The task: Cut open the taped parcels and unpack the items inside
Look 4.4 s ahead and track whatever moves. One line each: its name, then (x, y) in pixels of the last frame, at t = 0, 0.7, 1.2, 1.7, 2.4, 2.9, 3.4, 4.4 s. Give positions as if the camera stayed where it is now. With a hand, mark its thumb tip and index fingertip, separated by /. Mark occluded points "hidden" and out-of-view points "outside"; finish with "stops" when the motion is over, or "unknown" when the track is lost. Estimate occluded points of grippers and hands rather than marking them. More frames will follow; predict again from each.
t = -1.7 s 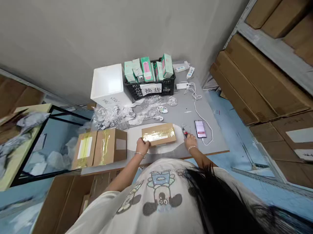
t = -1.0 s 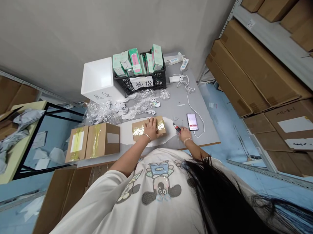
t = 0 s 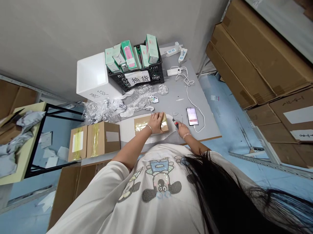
small taped cardboard parcel: (151, 125) (159, 119) (146, 120) (149, 120) (145, 127) (151, 122) (151, 126) (148, 124)
left hand: (164, 133)/(163, 113) (162, 130)/(156, 107) (140, 124)/(134, 116) (138, 126)/(142, 125) (129, 132)/(131, 132) (138, 128)/(140, 130) (139, 131)/(141, 131) (132, 128)/(134, 128)
right hand: (178, 130)/(179, 123) (178, 120)/(176, 119) (163, 123)/(160, 122) (163, 122)/(163, 117) (154, 132)/(156, 121) (159, 129)/(158, 119) (156, 135)/(155, 122) (144, 140)/(138, 131)

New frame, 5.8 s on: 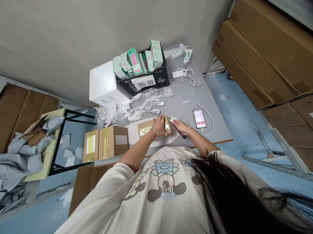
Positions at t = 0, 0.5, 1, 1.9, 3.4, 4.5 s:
red and black utility knife: (178, 128) (179, 127) (179, 129) (180, 132) (180, 134) (182, 135)
right hand: (172, 121)/(173, 126) (170, 123)/(172, 126) (171, 125)/(174, 129) (172, 128)/(175, 132) (171, 131)/(174, 134) (175, 134)/(178, 137)

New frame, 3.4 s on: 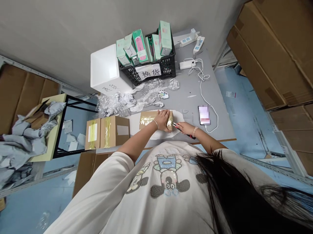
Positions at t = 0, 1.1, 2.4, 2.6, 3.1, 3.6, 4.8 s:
red and black utility knife: (183, 129) (186, 131) (186, 133) (173, 132) (160, 115) (158, 113) hidden
left hand: (170, 132)/(170, 111) (171, 133)/(170, 111) (150, 120)/(145, 119) (152, 124)/(151, 128) (158, 124)/(155, 113) (158, 125)/(155, 113) (156, 123)/(155, 113)
right hand: (175, 126)/(177, 129) (178, 129)/(180, 132) (183, 127)/(182, 129) (171, 125)/(170, 128) (158, 115)/(162, 116) (158, 116)/(160, 116) (168, 137)/(168, 138)

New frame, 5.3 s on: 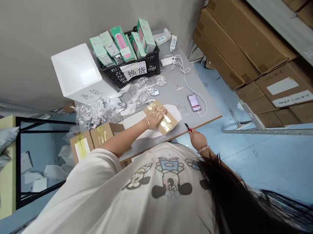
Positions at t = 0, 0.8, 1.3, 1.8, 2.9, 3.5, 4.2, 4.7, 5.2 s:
red and black utility knife: (190, 131) (187, 117) (186, 114) (189, 119) (188, 116) (185, 112) (195, 117) (186, 115) (186, 116)
left hand: (158, 126)/(166, 112) (173, 124)/(170, 105) (173, 124)/(170, 104) (173, 123)/(170, 104) (172, 123)/(170, 104) (173, 124)/(170, 104) (172, 122)/(168, 104) (143, 125)/(140, 120) (153, 131)/(152, 130)
right hand: (189, 132)/(191, 133) (180, 110)/(179, 115) (177, 110)/(177, 114) (182, 120)/(185, 124) (178, 111)/(178, 115) (178, 113)/(181, 116) (189, 114)/(188, 116) (182, 118)/(182, 112) unknown

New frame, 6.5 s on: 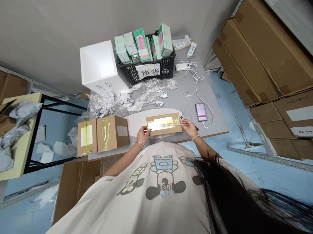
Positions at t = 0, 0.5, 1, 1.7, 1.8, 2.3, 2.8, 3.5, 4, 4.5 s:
small taped cardboard parcel: (164, 124) (165, 122) (163, 119) (163, 118) (164, 118) (163, 118) (163, 118) (162, 118) (163, 119) (163, 121)
red and black utility knife: (189, 124) (188, 121) (188, 120) (188, 120) (189, 120) (190, 120) (190, 123) (193, 124) (176, 114) (186, 126)
left hand: (150, 130)/(148, 127) (174, 134)/(172, 113) (173, 128)/(173, 107) (174, 127)/(174, 106) (174, 127)/(174, 107) (175, 127)/(174, 106) (174, 126)/(173, 106) (149, 115)/(146, 110) (164, 131)/(159, 135) (163, 131)/(165, 117)
right hand: (182, 125)/(183, 121) (188, 125)/(188, 123) (182, 114)/(182, 118) (182, 115)/(182, 119) (182, 116)/(181, 119) (183, 117)/(183, 120) (183, 122)/(184, 125) (188, 119)/(186, 122) (174, 106)/(171, 110) (187, 118)/(185, 122)

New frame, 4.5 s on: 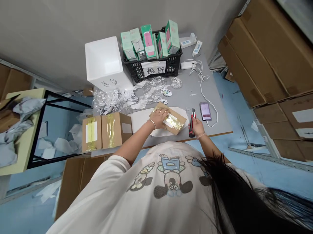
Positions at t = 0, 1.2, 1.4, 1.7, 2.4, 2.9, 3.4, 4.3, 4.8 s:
red and black utility knife: (192, 124) (189, 131) (190, 132) (189, 126) (160, 120) (162, 118) (190, 124) (193, 116) hidden
left hand: (168, 129)/(170, 115) (179, 133)/(179, 113) (179, 133)/(178, 112) (163, 124)/(158, 113) (152, 122)/(155, 119) (152, 122)/(154, 119) (151, 122)/(153, 119) (157, 124)/(148, 117) (164, 120)/(163, 113)
right hand: (192, 116)/(190, 121) (185, 129)/(187, 133) (189, 131)/(190, 134) (187, 127)/(188, 126) (158, 122)/(160, 120) (163, 122)/(162, 120) (190, 126)/(191, 125) (188, 116)/(191, 110) (177, 118)/(177, 112)

